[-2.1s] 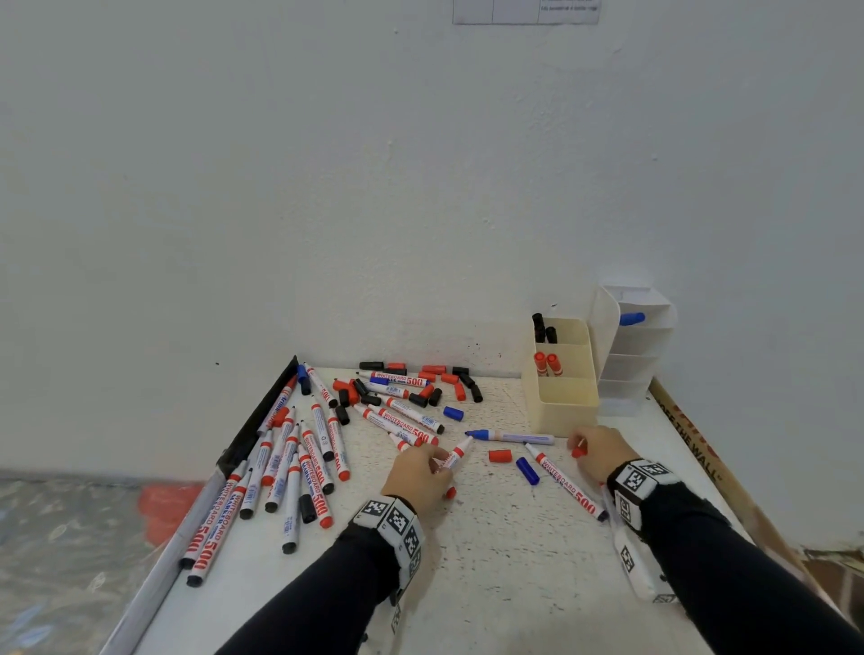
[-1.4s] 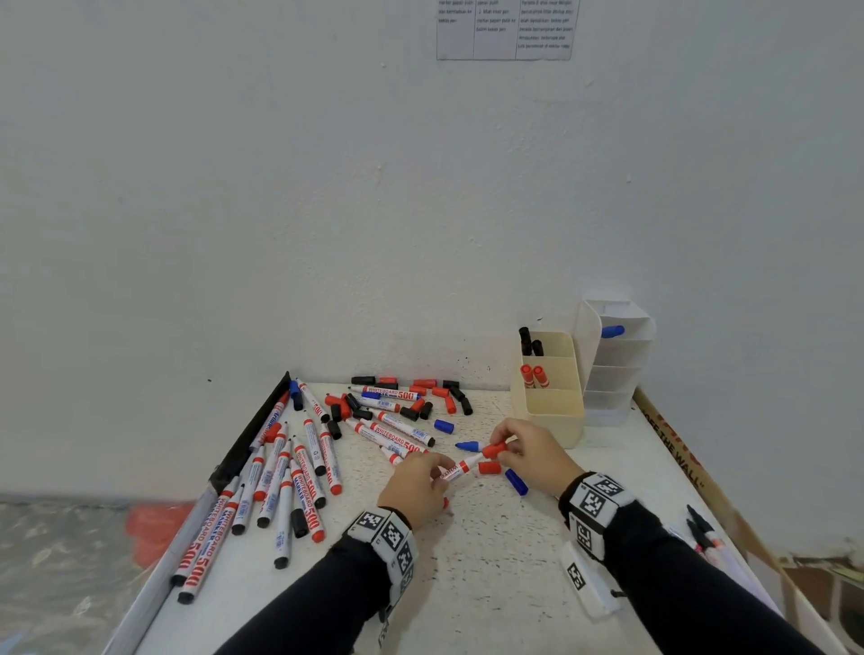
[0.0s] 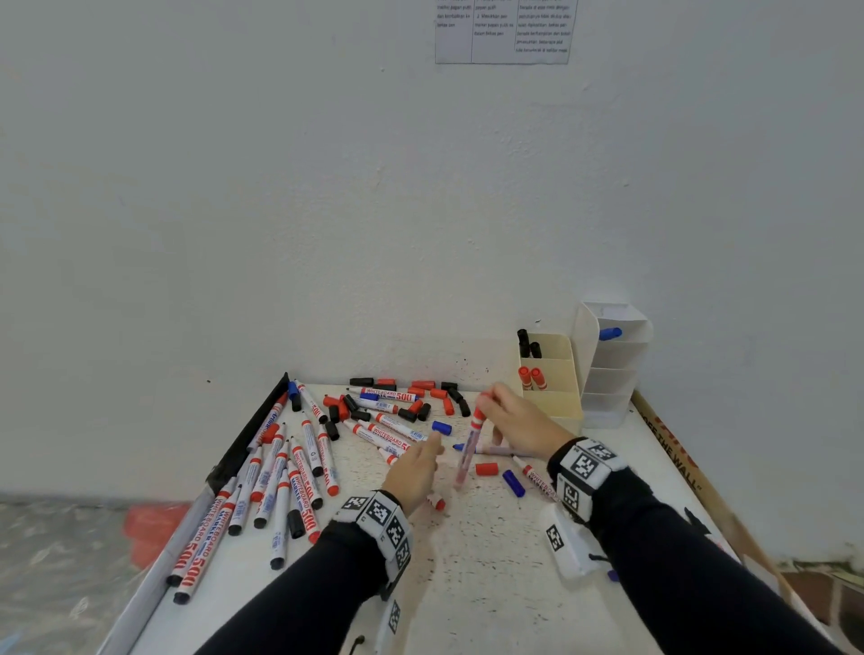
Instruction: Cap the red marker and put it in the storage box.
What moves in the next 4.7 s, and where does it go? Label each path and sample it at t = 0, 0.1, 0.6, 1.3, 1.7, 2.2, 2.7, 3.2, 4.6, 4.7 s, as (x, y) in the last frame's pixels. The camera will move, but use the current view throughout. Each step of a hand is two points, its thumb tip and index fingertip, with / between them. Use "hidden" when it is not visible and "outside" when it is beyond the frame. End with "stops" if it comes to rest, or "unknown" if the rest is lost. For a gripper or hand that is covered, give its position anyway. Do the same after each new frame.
red whiteboard marker: (468, 450) (484, 416) (562, 360) (553, 375) (545, 383) stops
red marker cap: (481, 411) (500, 381) (572, 332) (554, 361) (544, 372) stops
red whiteboard marker: (410, 474) (410, 474) (413, 489) (412, 462) (419, 446) (424, 447) (429, 450) (441, 457) (462, 470) (461, 471)
red marker cap: (486, 469) (486, 469) (486, 469) (486, 469) (486, 469) (486, 469) (482, 449) (490, 427) (476, 451) (475, 450)
left hand: (438, 428)/(447, 447) (427, 446)/(422, 451) (430, 484)/(424, 480) (415, 481)/(406, 457) (414, 467)/(413, 444) (418, 469)/(417, 441) (422, 470)/(425, 445) (420, 472)/(433, 449) (451, 464)/(458, 495) (451, 460)/(457, 494)
right hand: (475, 394)/(472, 406) (498, 368)/(492, 374) (567, 331)/(563, 328) (551, 359)/(548, 354) (532, 387)/(532, 367) (492, 456)/(472, 452) (481, 447)/(475, 440) (498, 421)/(484, 415) (472, 424)/(481, 455) (469, 424)/(480, 453)

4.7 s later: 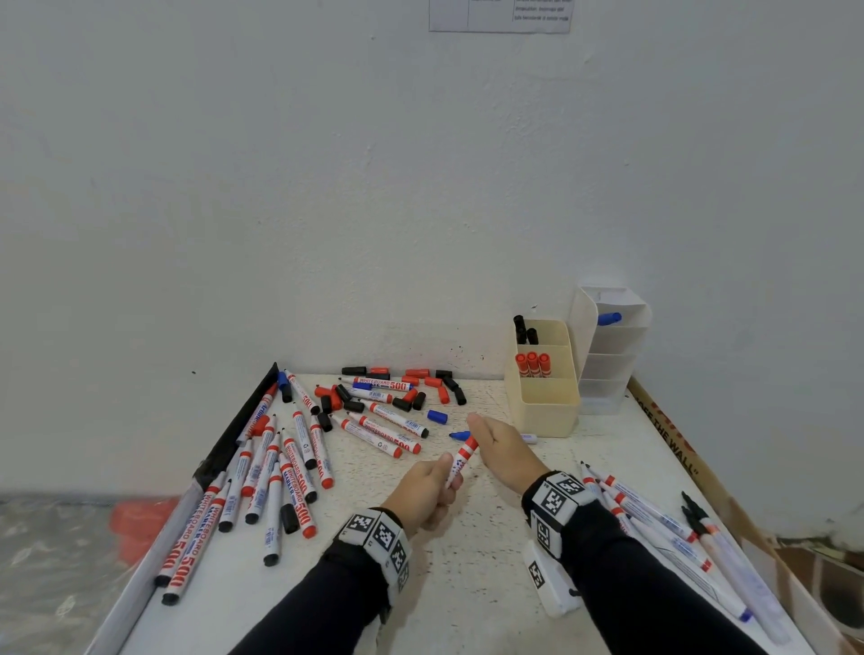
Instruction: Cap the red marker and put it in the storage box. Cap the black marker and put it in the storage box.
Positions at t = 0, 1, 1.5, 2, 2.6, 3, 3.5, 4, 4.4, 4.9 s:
red whiteboard marker: (460, 461) (564, 349) (563, 351) (552, 362) stops
red marker cap: (474, 439) (586, 307) (565, 337) (553, 345) stops
slim blue-tipped marker: (494, 436) (494, 436) (496, 425) (458, 383) (328, 356) (246, 377) (262, 370) (320, 366) (402, 390) (472, 405)
long blue marker cap: (282, 378) (282, 378) (282, 378) (282, 378) (282, 378) (282, 378) (284, 382) (367, 336) (432, 373) (486, 395)
left hand: (449, 449)/(456, 484) (470, 435)/(471, 410) (457, 439)/(462, 433) (447, 378)/(448, 379) (337, 361)/(345, 370) (264, 392)/(259, 398) (277, 393)/(269, 394) (331, 384)/(327, 381) (400, 403)/(400, 399) (468, 426)/(466, 421)
right hand: (467, 413)/(479, 443) (576, 306)/(571, 305) (556, 338)/(554, 332) (550, 348)/(546, 340) (485, 346)/(471, 348) (302, 382)/(299, 371) (288, 394)/(294, 392) (362, 336)/(362, 328) (431, 375)/(428, 362) (462, 383)/(494, 407)

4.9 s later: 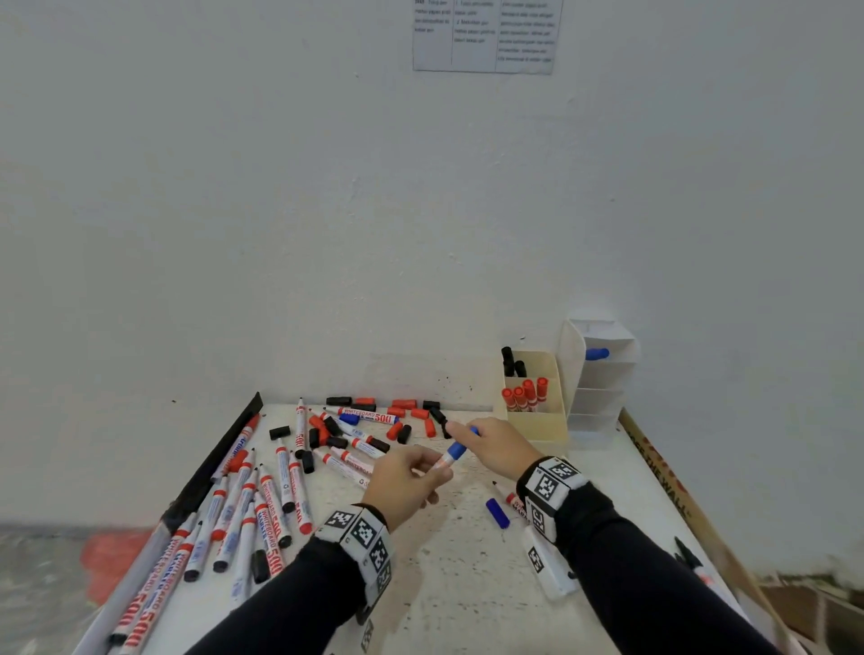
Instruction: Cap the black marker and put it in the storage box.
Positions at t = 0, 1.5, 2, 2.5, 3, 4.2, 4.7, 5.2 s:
slim blue-tipped marker: (444, 461) (572, 385) (639, 362) (583, 382) hidden (577, 383) stops
long blue marker cap: (470, 434) (601, 360) (650, 356) (591, 380) hidden (588, 381) stops
black whiteboard marker: (517, 506) (515, 519) (460, 489) (443, 491) (428, 487) (345, 449) (387, 462) (415, 464)
black marker cap: (447, 431) (447, 431) (447, 431) (447, 431) (447, 431) (424, 417) (424, 432) (433, 450)
blue marker cap: (497, 513) (472, 470) (445, 460) stops
left hand: (450, 467)/(448, 462) (531, 508)/(519, 499) (464, 491)/(467, 470) (448, 489)/(444, 461) (430, 483)/(427, 456) (341, 464)/(347, 440) (371, 477)/(391, 452) (405, 466)/(415, 457)
right hand: (445, 422)/(477, 448) (599, 354)/(594, 353) (642, 352)/(637, 350) (595, 382)/(595, 377) (571, 388)/(570, 385) (410, 409)/(411, 407) (424, 438)/(416, 429) (430, 431)/(431, 452)

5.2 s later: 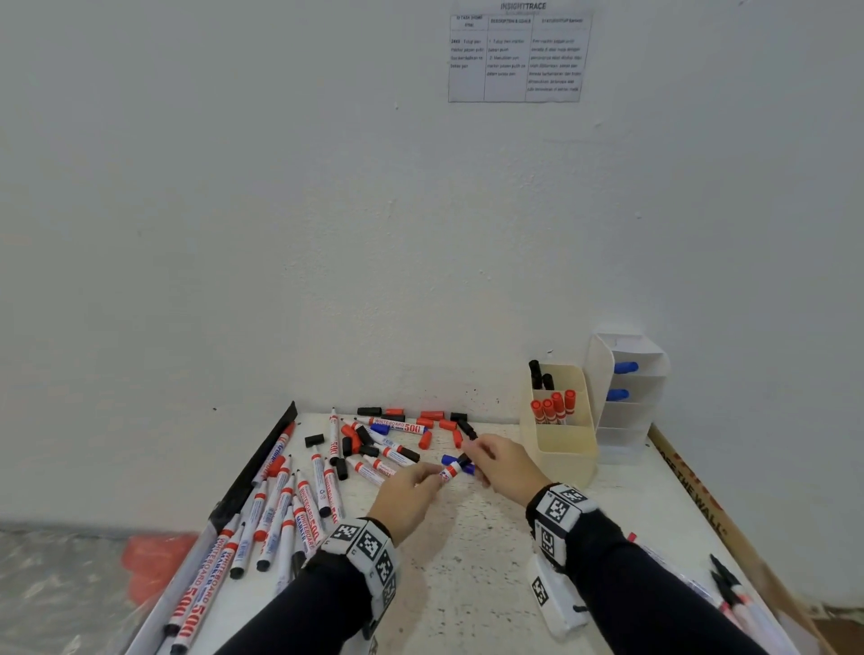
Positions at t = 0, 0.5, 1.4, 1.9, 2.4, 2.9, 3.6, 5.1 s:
black whiteboard marker: (447, 473) (460, 476) (565, 365) (568, 380) (570, 394) stops
black marker cap: (464, 459) (474, 462) (582, 336) (580, 376) stops
red whiteboard marker: (369, 471) (369, 471) (394, 490) (385, 498) (386, 489) (391, 464) (437, 476) (576, 385)
red marker cap: (456, 438) (456, 438) (456, 438) (456, 438) (456, 437) (456, 436) (467, 452) (594, 354)
left hand: (439, 474)/(447, 465) (459, 463)/(464, 493) (393, 470)/(391, 470) (386, 484)/(378, 469) (387, 480)/(377, 457) (395, 470)/(394, 453) (424, 482)/(443, 463) (438, 505)/(430, 474)
right hand: (462, 440)/(464, 460) (470, 432)/(477, 467) (578, 335)/(575, 333) (536, 383)/(535, 374) (446, 426)/(437, 427) (454, 421)/(456, 422) (465, 454)/(459, 444) (587, 348)/(580, 351)

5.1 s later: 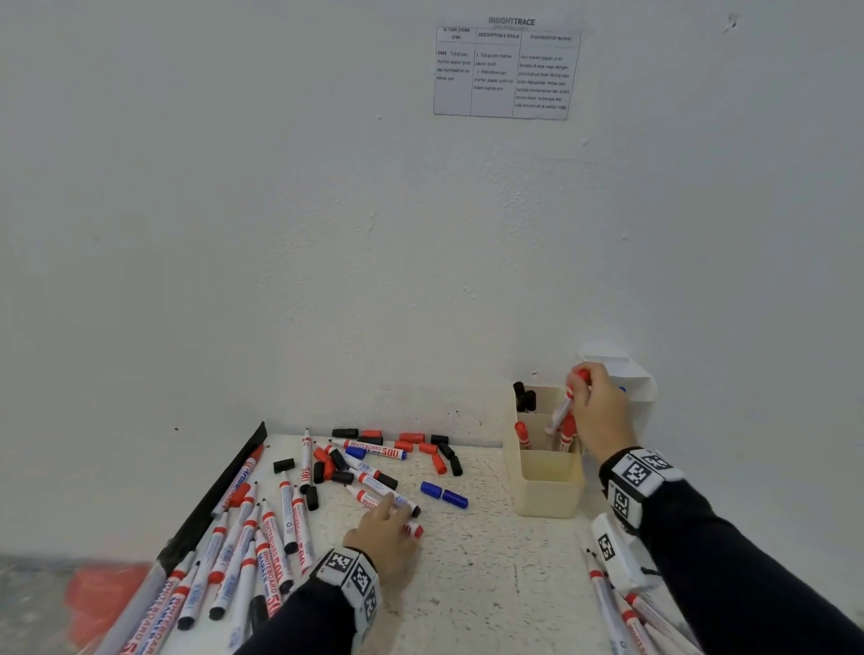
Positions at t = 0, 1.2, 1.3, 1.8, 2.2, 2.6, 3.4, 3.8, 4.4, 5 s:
red whiteboard marker: (562, 409) (558, 431) stops
red marker cap: (581, 377) (572, 406) stops
red whiteboard marker: (386, 511) (362, 486) (364, 481) (376, 484) (401, 500) (419, 508) (435, 520) (434, 530) (450, 524) (461, 552)
red marker cap: (439, 463) (430, 460) (430, 456) (433, 435) (439, 459) (447, 486) (459, 514) (462, 514) (466, 509) (505, 514)
left hand: (416, 539)/(408, 503) (365, 510)/(357, 478) (368, 507)/(359, 477) (373, 506)/(368, 478) (380, 515)/(390, 494) (393, 522)/(412, 498) (427, 516)/(436, 498) (443, 536)/(436, 520) (439, 522)/(446, 555) (457, 533)/(469, 559)
right hand: (573, 372)/(566, 375) (432, 466)/(432, 463) (427, 469)/(428, 464) (438, 441)/(440, 443) (444, 468)/(432, 457) (445, 488)/(439, 474) (454, 486)/(463, 525) (460, 481)/(467, 522) (462, 479)/(465, 513) (494, 476)/(504, 516)

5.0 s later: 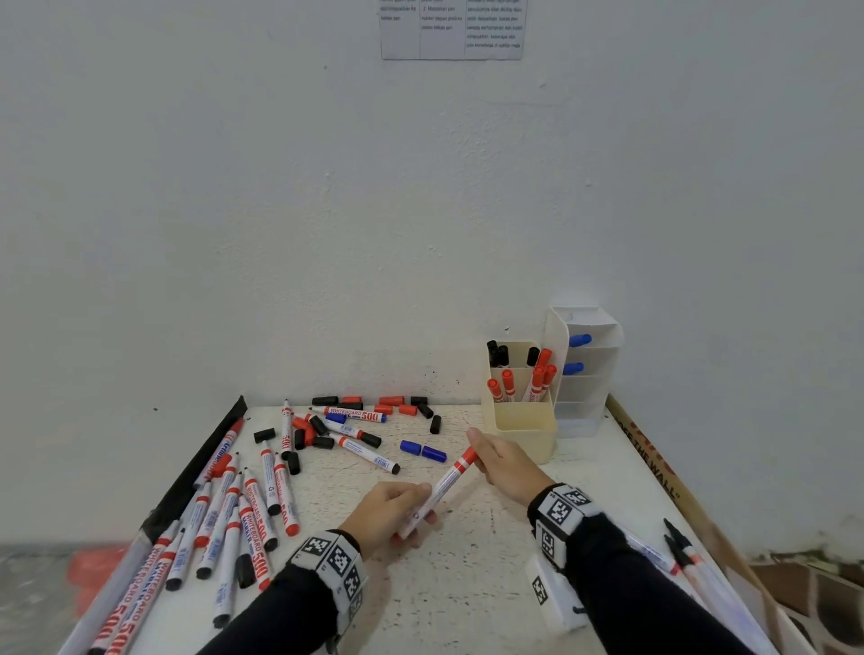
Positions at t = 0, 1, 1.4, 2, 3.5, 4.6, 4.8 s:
red whiteboard marker: (433, 498) (596, 428) (563, 386) (528, 374) (534, 378) stops
red marker cap: (468, 456) (644, 415) (596, 366) (533, 362) (543, 360) stops
blue whiteboard marker: hidden (536, 525) (479, 499) (379, 466) (389, 463) (526, 381) (517, 404)
blue marker cap: (410, 447) (410, 447) (410, 447) (410, 447) (417, 440) (544, 342) (524, 381)
left hand: (432, 482)/(444, 505) (558, 554)/(549, 533) (484, 517)/(472, 482) (378, 480)/(377, 481) (378, 466)/(387, 453) (387, 479)/(387, 444) (393, 471)/(387, 464)
right hand: (465, 427)/(475, 463) (653, 395)/(649, 422) (586, 367)/(582, 357) (530, 366)/(525, 366) (418, 441)/(405, 439) (532, 344)/(531, 346) (514, 383)/(512, 378)

